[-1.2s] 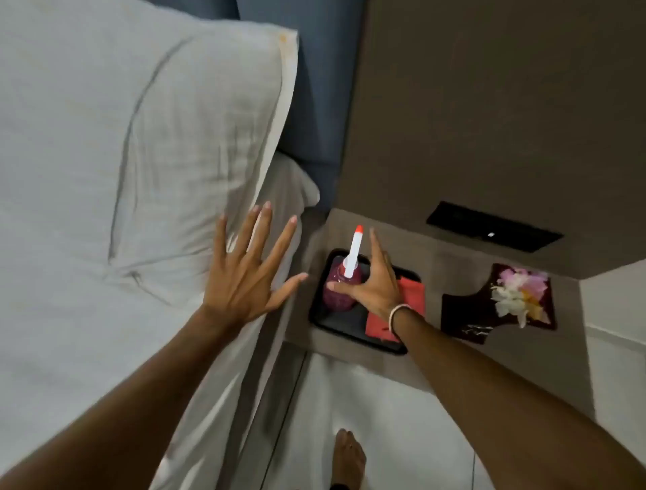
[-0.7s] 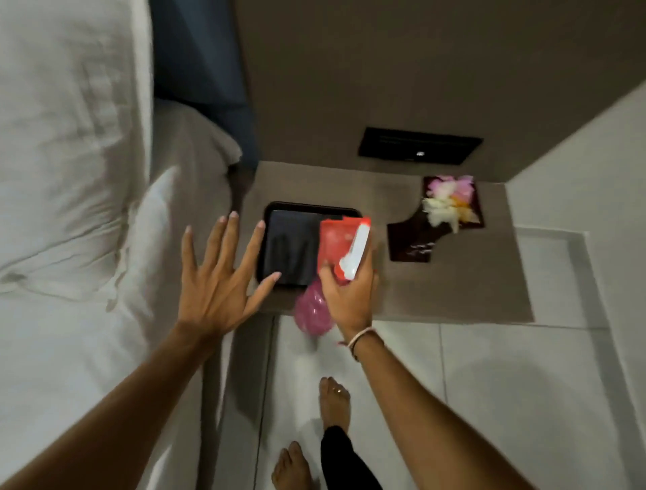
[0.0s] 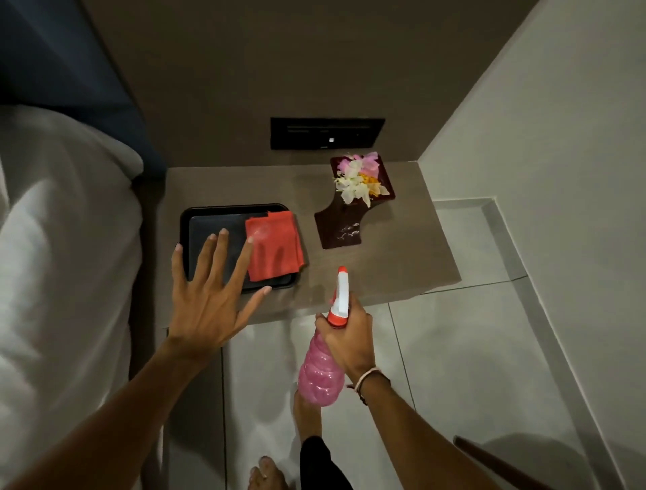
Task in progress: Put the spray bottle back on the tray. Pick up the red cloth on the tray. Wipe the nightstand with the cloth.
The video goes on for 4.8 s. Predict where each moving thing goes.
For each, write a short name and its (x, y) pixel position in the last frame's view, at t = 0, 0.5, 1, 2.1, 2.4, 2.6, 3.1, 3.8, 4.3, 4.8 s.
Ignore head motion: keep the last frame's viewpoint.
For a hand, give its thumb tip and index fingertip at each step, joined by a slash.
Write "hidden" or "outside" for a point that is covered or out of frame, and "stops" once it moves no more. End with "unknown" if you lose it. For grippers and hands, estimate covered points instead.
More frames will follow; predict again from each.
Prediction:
pink spray bottle: (325, 356) (192, 245) (174, 211) (215, 203) stops
red cloth: (275, 245) (275, 245) (275, 245) (326, 281) (365, 301) (376, 295) (388, 265) (362, 218) (334, 265) (366, 230)
left hand: (261, 291)/(242, 242) (159, 292)/(125, 243) (173, 286)/(139, 255) (300, 275)/(300, 260) (378, 218)/(367, 181) (401, 198)/(397, 154) (399, 178)/(387, 142) (387, 169)/(379, 143) stops
right hand: (314, 318)/(328, 306) (184, 216)/(196, 202) (166, 231)/(192, 179) (322, 288)/(322, 271) (364, 307)/(364, 290) (374, 300)/(380, 283) (379, 271)/(390, 256) (330, 235)/(366, 208) (342, 269)/(339, 257) (353, 239)/(373, 226)

